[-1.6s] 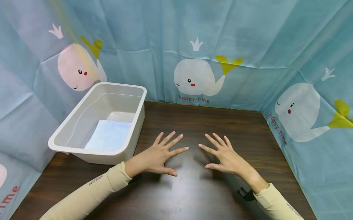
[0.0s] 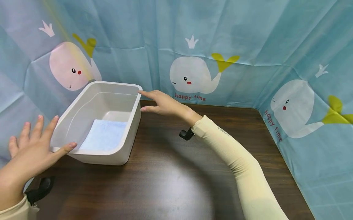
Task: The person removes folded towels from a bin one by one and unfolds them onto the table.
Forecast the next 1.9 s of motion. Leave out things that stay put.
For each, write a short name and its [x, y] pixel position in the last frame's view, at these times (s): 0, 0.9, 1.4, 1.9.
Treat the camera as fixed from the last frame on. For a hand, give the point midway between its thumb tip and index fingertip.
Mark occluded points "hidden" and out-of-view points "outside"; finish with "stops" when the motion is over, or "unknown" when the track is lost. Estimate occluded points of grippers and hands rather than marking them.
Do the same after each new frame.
left hand: [58, 131] [51, 136] [53, 137] [58, 138]
right hand: [135, 100] [100, 91] [92, 99] [89, 102]

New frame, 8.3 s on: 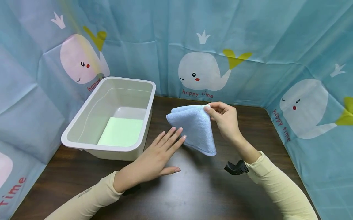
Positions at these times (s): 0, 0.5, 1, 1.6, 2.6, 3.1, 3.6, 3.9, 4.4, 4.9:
light blue towel: [194, 127] [193, 142] [197, 143] [196, 143] [196, 141] [197, 141] [197, 141] [198, 141] [198, 139] [194, 141]
right hand: [203, 107] [202, 121] [209, 125] [205, 125] [175, 158] [175, 156] [179, 152] [179, 151] [183, 147] [199, 134]

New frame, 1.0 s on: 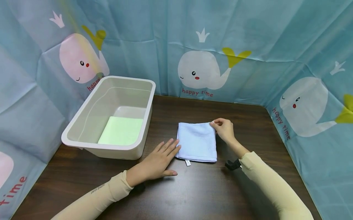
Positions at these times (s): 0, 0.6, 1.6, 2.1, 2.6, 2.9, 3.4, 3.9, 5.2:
right hand: [208, 124] [205, 124] [175, 157] [175, 155] [179, 150] [179, 150] [183, 145] [199, 133] [234, 147]

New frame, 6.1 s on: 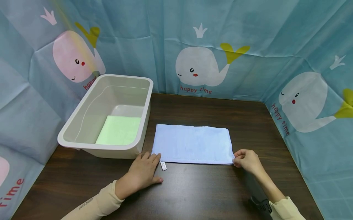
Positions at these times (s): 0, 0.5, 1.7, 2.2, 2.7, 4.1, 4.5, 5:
light blue towel: [193, 144] [193, 145] [194, 144] [193, 144] [194, 143] [189, 141] [190, 138] [191, 135]
left hand: [157, 169] [157, 170] [151, 180] [151, 180] [155, 177] [158, 177] stops
right hand: [232, 161] [232, 163] [150, 160] [149, 159] [148, 151] [162, 113] [162, 106] [164, 98]

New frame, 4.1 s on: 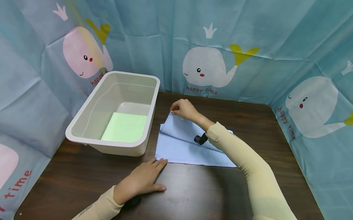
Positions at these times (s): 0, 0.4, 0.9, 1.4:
right hand: [167, 112] [167, 105] [170, 97] [169, 101]

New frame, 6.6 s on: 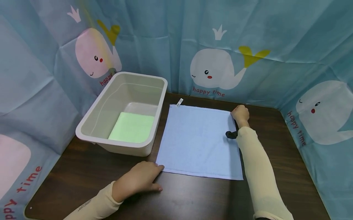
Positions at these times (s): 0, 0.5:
right hand: [231, 114] [207, 99]

